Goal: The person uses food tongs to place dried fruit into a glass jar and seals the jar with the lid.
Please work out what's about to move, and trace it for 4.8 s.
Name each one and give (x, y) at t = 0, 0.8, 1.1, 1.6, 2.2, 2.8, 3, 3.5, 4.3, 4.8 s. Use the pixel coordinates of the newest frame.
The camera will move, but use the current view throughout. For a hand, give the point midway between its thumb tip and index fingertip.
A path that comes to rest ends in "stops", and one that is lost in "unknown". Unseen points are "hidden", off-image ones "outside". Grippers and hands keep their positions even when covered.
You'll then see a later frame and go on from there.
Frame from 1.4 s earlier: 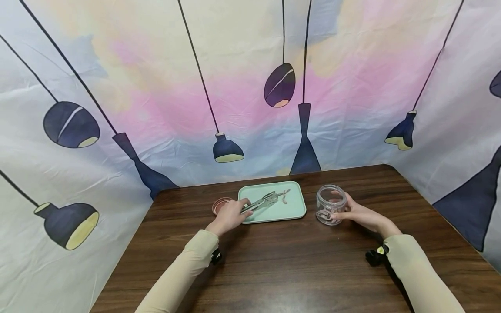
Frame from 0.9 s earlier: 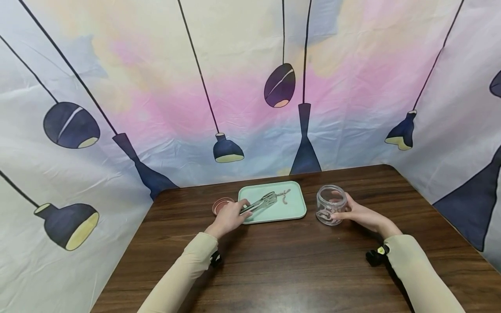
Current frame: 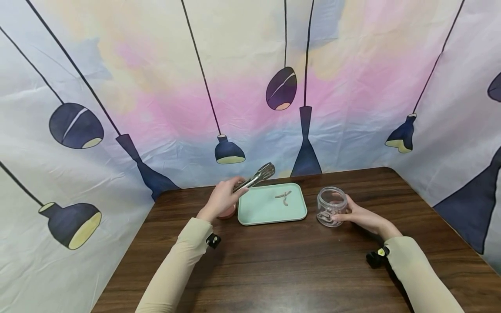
metal food tongs: (256, 177) (285, 171) (299, 173) (306, 187) (309, 193) (312, 195) (312, 196) (311, 196) (295, 195) (273, 194)
pink dried fruit strip: (268, 171) (299, 163) (314, 166) (323, 182) (328, 186) (331, 189) (331, 190) hidden hidden hidden
left hand: (241, 186) (270, 178) (282, 182) (292, 196) (296, 202) (299, 203) (299, 203) (297, 202) (282, 200) (259, 200)

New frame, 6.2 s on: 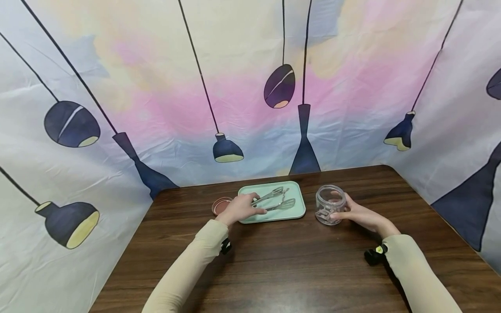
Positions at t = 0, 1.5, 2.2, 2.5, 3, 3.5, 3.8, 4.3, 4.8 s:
metal food tongs: (270, 201) (273, 201) (272, 194) (277, 179) (283, 167) (304, 177) (309, 184) (310, 188) (310, 189)
pink dried fruit strip: (283, 198) (287, 197) (288, 189) (294, 173) (303, 157) (325, 172) (331, 181) (331, 188) (331, 191)
left hand: (258, 206) (260, 206) (260, 200) (261, 187) (267, 175) (286, 185) (292, 191) stops

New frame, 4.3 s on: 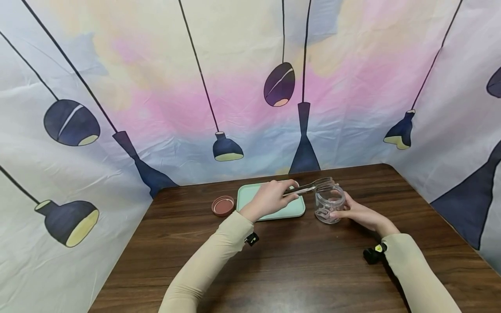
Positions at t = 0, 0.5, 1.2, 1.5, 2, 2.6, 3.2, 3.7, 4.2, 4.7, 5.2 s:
metal food tongs: (310, 187) (310, 187) (297, 180) (288, 180) (273, 179) (265, 188) (267, 195) stops
left hand: (293, 193) (293, 194) (281, 186) (272, 185) (259, 184) (252, 193) (254, 200) stops

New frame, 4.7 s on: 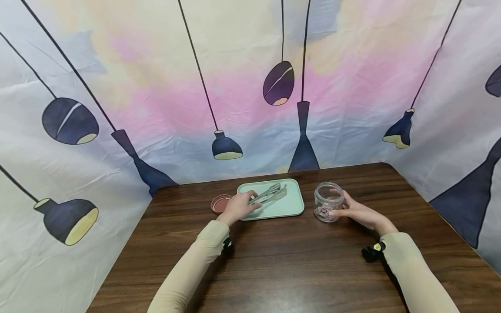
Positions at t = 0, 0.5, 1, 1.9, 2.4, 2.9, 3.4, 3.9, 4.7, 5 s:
metal food tongs: (266, 196) (265, 196) (264, 196) (252, 165) (256, 175) (262, 187) (264, 191) (262, 192) stops
left hand: (254, 201) (252, 202) (252, 201) (241, 172) (244, 181) (250, 191) (251, 196) (250, 199) stops

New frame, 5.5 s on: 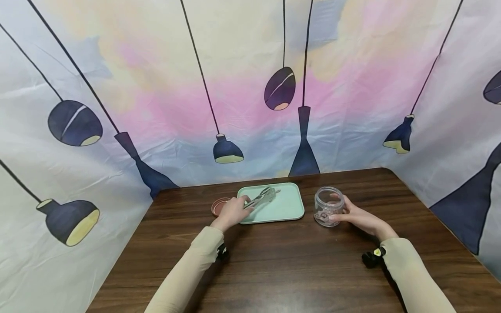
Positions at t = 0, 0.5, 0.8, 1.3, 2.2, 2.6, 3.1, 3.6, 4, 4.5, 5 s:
metal food tongs: (259, 199) (258, 201) (257, 200) (247, 179) (230, 147) (240, 145) (266, 148) (291, 166) (304, 174) (311, 186) (312, 187)
pink dried fruit strip: (273, 193) (270, 194) (269, 193) (260, 171) (246, 135) (257, 134) (287, 140) (315, 162) (328, 175) (331, 190) (331, 193)
left hand: (246, 206) (244, 209) (244, 207) (235, 187) (216, 154) (227, 153) (252, 157) (273, 172) (285, 177) (290, 189) (294, 191)

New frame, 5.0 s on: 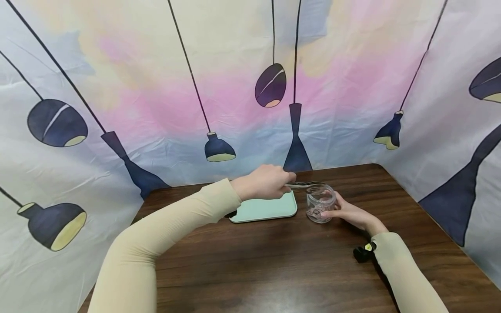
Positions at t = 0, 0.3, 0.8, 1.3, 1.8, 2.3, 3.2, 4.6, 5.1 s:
metal food tongs: (304, 185) (303, 187) (303, 187) (301, 188) (300, 185) (277, 173) (177, 188) (165, 223) (162, 222)
left hand: (285, 189) (285, 190) (286, 191) (286, 192) (284, 190) (259, 179) (163, 197) (149, 231) (149, 236)

